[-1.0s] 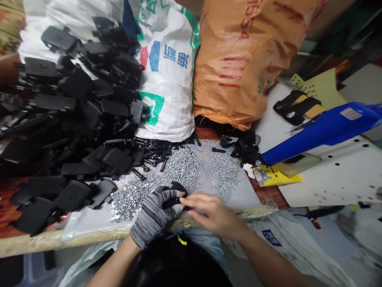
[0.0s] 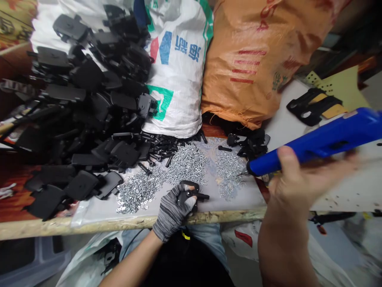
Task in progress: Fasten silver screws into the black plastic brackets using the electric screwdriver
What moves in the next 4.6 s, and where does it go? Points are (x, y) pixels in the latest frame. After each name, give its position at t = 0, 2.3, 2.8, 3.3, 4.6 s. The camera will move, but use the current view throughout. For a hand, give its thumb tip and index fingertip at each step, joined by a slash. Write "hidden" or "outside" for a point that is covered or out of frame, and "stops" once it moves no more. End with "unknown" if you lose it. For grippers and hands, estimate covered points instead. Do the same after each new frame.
blue electric screwdriver: (319, 142) (365, 128) stops
black plastic bracket: hidden (223, 158) (192, 208) (182, 224) (159, 200)
left hand: (195, 197)/(193, 190) (188, 167)/(188, 159) (197, 210)/(199, 203) (180, 218)/(184, 212) (167, 200)/(164, 188)
right hand: (277, 150)/(281, 139) (215, 144)/(216, 142) (195, 218)/(177, 186) (180, 210)/(167, 201) (167, 193)/(163, 194)

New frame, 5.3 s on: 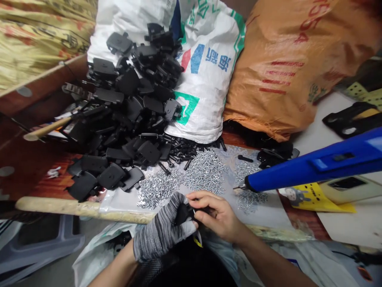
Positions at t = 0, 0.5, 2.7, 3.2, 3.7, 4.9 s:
blue electric screwdriver: (321, 163) (321, 163) hidden outside stops
black plastic bracket: (185, 213) (179, 189) hidden hidden hidden hidden
black plastic bracket: hidden hidden hidden hidden (240, 160) (199, 186)
left hand: (193, 222)/(193, 202) (179, 198)/(179, 191) unknown
right hand: (195, 216)/(190, 210) (194, 189)/(192, 190) unknown

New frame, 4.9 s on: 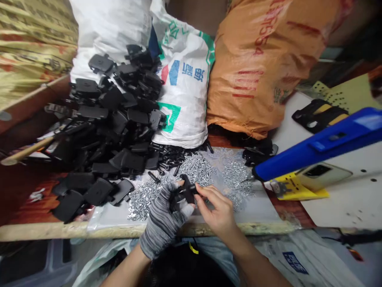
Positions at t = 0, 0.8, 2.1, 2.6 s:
blue electric screwdriver: (321, 146) (321, 146) (321, 146) (305, 142)
black plastic bracket: (184, 192) (202, 204) (194, 200) (199, 202)
left hand: (190, 205)/(181, 184) (206, 208)/(205, 201) (201, 205)/(201, 199) (202, 206)/(202, 198)
right hand: (199, 197)/(191, 188) (221, 189)/(217, 187) (206, 201)/(199, 198) (249, 158)/(267, 146)

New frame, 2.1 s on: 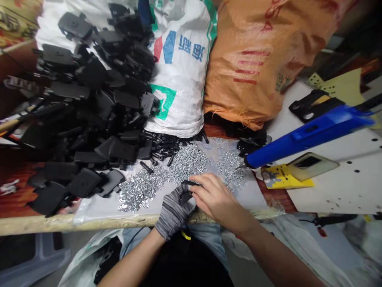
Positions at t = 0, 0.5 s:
blue electric screwdriver: (309, 136) (317, 131)
right hand: (201, 192)/(194, 190) (249, 148)/(268, 137)

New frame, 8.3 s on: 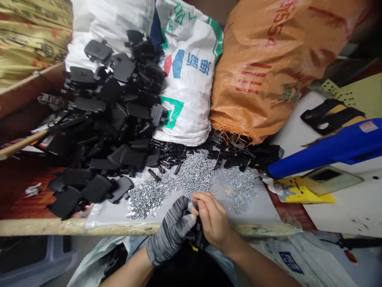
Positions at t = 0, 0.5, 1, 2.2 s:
black plastic bracket: (196, 226) (165, 219) (167, 205) (178, 228)
left hand: (197, 211)/(197, 214) (159, 218)/(160, 209) (168, 209)/(171, 200) (178, 232)/(175, 220)
right hand: (201, 205)/(191, 198) (176, 190)/(174, 192) (176, 202)/(174, 207) (190, 192)/(187, 194)

